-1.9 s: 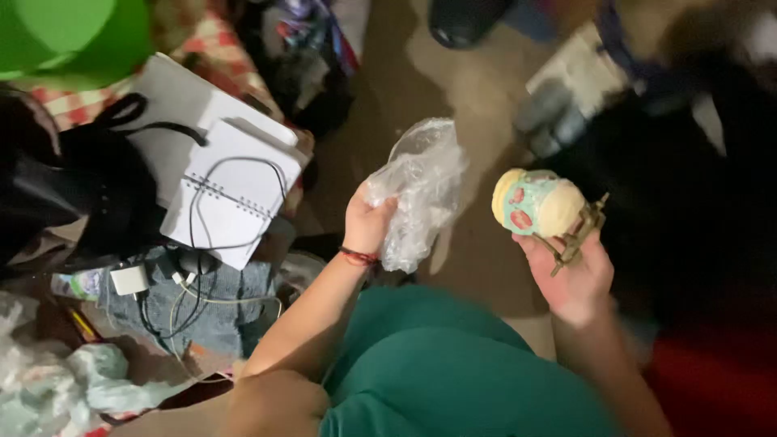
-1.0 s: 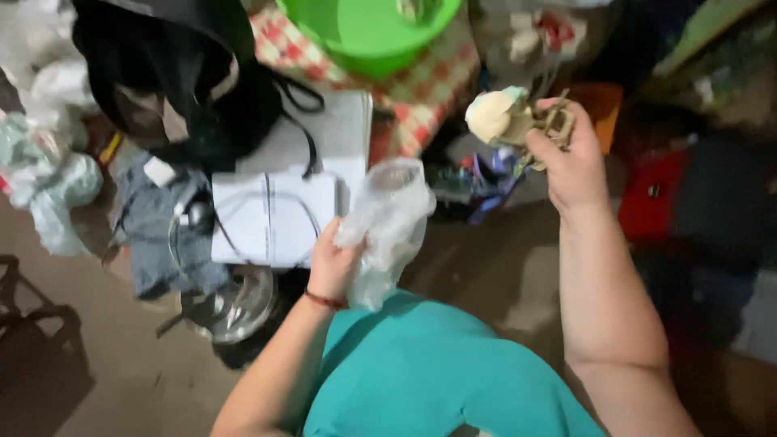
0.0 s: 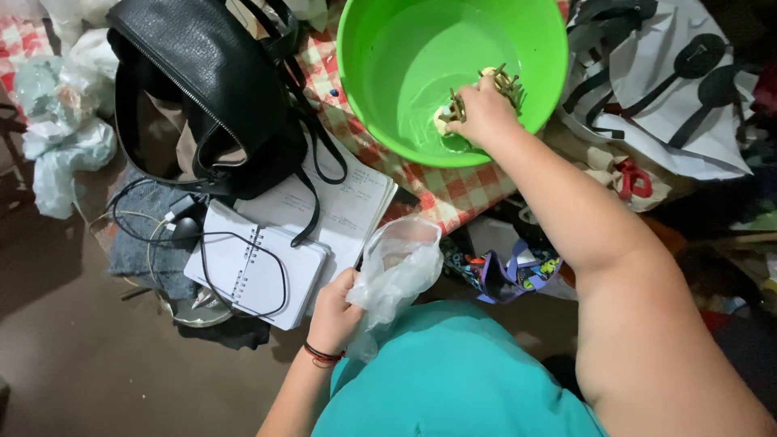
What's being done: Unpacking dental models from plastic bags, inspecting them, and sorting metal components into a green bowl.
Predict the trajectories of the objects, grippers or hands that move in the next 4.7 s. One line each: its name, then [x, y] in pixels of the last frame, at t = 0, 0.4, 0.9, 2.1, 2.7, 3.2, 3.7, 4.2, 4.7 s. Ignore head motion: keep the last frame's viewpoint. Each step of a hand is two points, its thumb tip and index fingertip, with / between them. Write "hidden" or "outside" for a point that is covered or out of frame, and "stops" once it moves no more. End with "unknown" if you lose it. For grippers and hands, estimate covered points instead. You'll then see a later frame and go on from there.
clear plastic bag: [395, 277] [406, 271] [417, 236] [460, 178] [453, 177] hidden hidden hidden hidden
green plastic bowl: [452, 67] [452, 67] [452, 67] [452, 67] [437, 73] [440, 72] [439, 69] [431, 65] [430, 65]
left hand: [362, 297]/[356, 299] [373, 293]/[371, 291] [393, 247]/[385, 239] [474, 209]/[464, 207] [455, 160]/[457, 156] [461, 151]/[461, 154] [455, 155]/[457, 154] [511, 158]/[515, 150] [498, 147]/[500, 143]
right hand: [443, 130]/[462, 96] [447, 134]/[464, 108] [473, 221]/[480, 192] [485, 199]/[496, 202] [460, 181]/[462, 179] [440, 181]/[448, 170] [486, 192]/[489, 197] [500, 128]/[512, 104] [515, 117]/[513, 101]

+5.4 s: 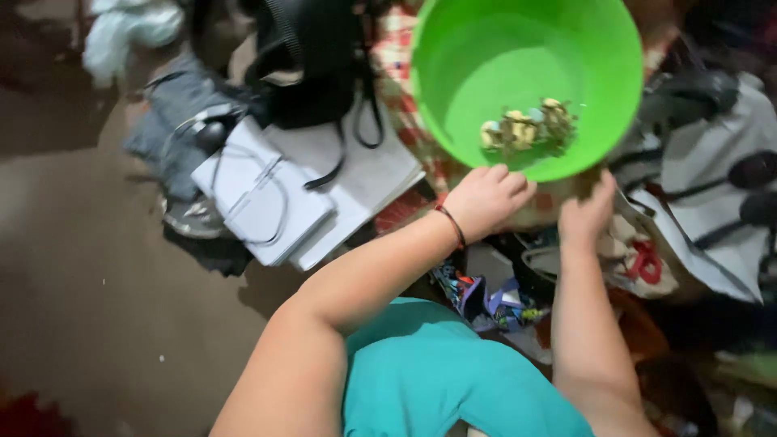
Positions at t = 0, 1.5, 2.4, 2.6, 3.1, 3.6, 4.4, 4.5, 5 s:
green plastic bowl: [526, 75] hidden hidden hidden outside hidden hidden hidden hidden
left hand: [519, 196]/[524, 190] outside outside outside outside outside outside outside outside
right hand: [576, 197]/[609, 169] outside outside outside outside outside outside outside outside

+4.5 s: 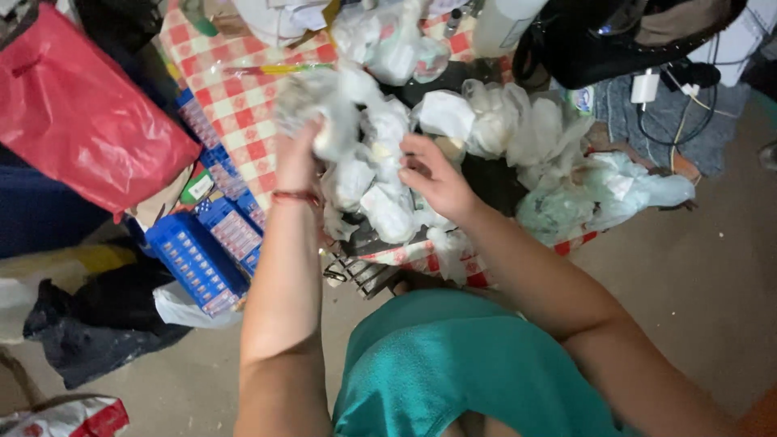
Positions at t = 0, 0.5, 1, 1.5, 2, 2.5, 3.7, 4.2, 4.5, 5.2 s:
dental model wrapped in clear bag: [316, 112] [329, 101] [323, 106] [328, 111] stops
translucent plastic bag: [546, 131] [546, 131] [547, 120] [561, 125] [561, 125] [551, 131] [516, 189] [503, 196] [503, 187] [512, 192]
left hand: [324, 93]/[303, 94] [342, 95]/[319, 93] [318, 133]/[284, 119] [447, 217]/[438, 196] [514, 214]/[514, 197] [531, 207]/[529, 193] [486, 190]/[484, 182] [482, 189]/[485, 182] [458, 168]/[460, 169] [477, 179]/[482, 169]
right hand: [402, 175]/[409, 141] [524, 151]/[523, 142] [571, 147]/[573, 129] [511, 185]/[520, 184] [552, 166]/[546, 159] [563, 124]/[566, 126] [502, 194]/[503, 194] [495, 192]/[502, 187] [530, 178]/[538, 183] [554, 189]/[542, 189]

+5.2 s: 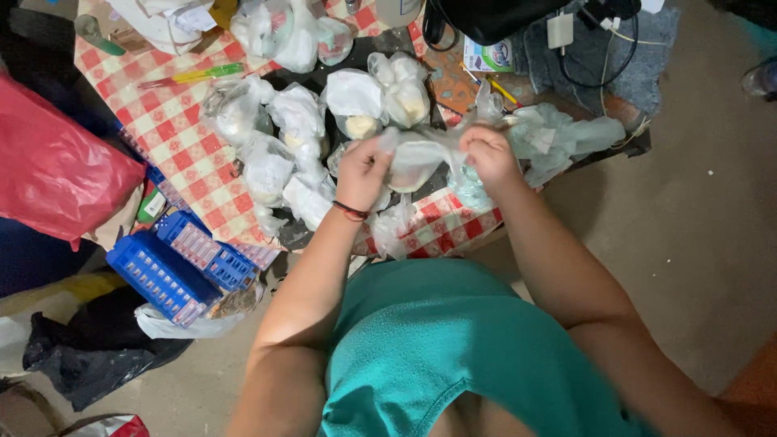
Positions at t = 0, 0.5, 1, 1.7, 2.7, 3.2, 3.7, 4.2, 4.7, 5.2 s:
translucent plastic bag: [416, 159] [416, 167] [425, 171] [422, 172] [423, 206] [439, 228] stops
handwritten paper note: hidden hidden hidden [414, 175] [439, 158] [429, 183] [439, 172] [454, 164] [446, 155] [435, 158]
full denture model on metal articulator: [409, 174] hidden hidden [414, 210] stops
left hand: [390, 152]/[392, 141] [402, 182]/[410, 171] [382, 214]/[384, 182] [389, 184]/[387, 179] [437, 213]/[407, 160] [406, 168]/[388, 144] [436, 217]/[395, 140] [417, 197]/[413, 165] [412, 196]/[399, 156] [423, 200]/[408, 151]
right hand: [473, 150]/[461, 151] [430, 186]/[423, 189] [479, 140]/[476, 134] [440, 213]/[445, 164] [441, 148]/[444, 135] [449, 180]/[457, 149] [486, 152]/[482, 165] [501, 139]/[497, 147] [474, 190]/[486, 144] [468, 177]/[457, 163]

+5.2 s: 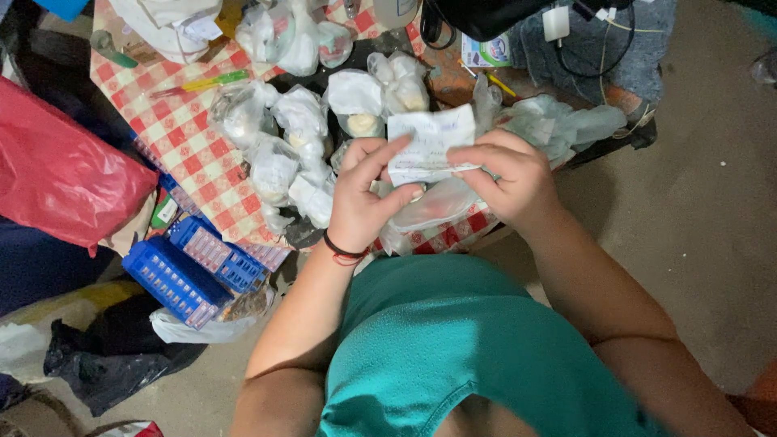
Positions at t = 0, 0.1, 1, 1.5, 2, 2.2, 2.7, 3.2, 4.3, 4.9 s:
translucent plastic bag: [435, 204] [435, 204] [428, 159] [421, 159] [415, 157] [416, 161] [411, 160] [435, 164] [438, 165] [432, 169]
handwritten paper note: [431, 146] [410, 149] hidden hidden hidden hidden hidden hidden hidden hidden
full denture model on metal articulator: [404, 184] [404, 184] [425, 161] [423, 162] [414, 171] [415, 172] [423, 172] [511, 118] [545, 172] [521, 172]
left hand: [420, 187]/[403, 140] [400, 171]/[390, 167] [400, 161]/[402, 164] [403, 158]/[407, 151] [396, 170]/[395, 151] [394, 167]/[397, 153] [385, 167]/[395, 160] [420, 180]/[418, 154] [439, 192]/[432, 186] [419, 202]/[424, 191]
right hand: [463, 162]/[451, 148] [455, 157]/[450, 142] [439, 170]/[440, 165] [422, 163]/[429, 150] [412, 173]/[419, 149] [408, 185]/[416, 157] [431, 193]/[431, 169] [532, 100]/[512, 98] [537, 131]/[480, 124] [526, 127]/[502, 121]

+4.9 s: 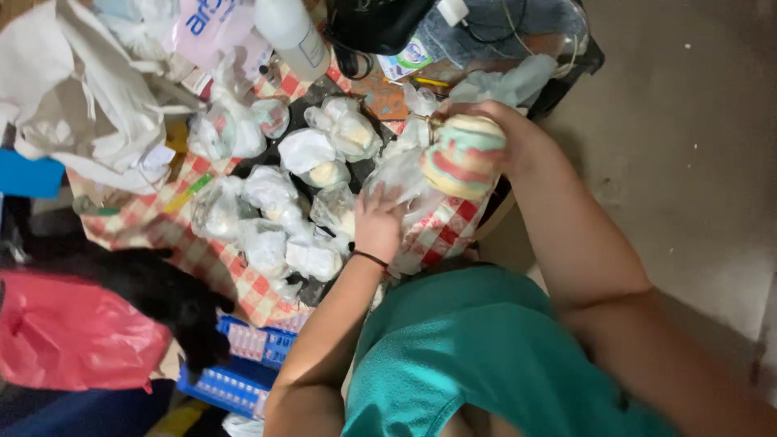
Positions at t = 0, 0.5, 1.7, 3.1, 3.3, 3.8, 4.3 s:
translucent plastic bag: [401, 182] [523, 134] outside outside outside outside outside
full denture model on metal articulator: [464, 155] [540, 133] outside outside outside outside outside
left hand: [406, 216]/[405, 204] [531, 191]/[515, 119] outside outside outside outside outside
right hand: [460, 110]/[439, 114] [572, 85]/[551, 112] outside outside outside outside outside

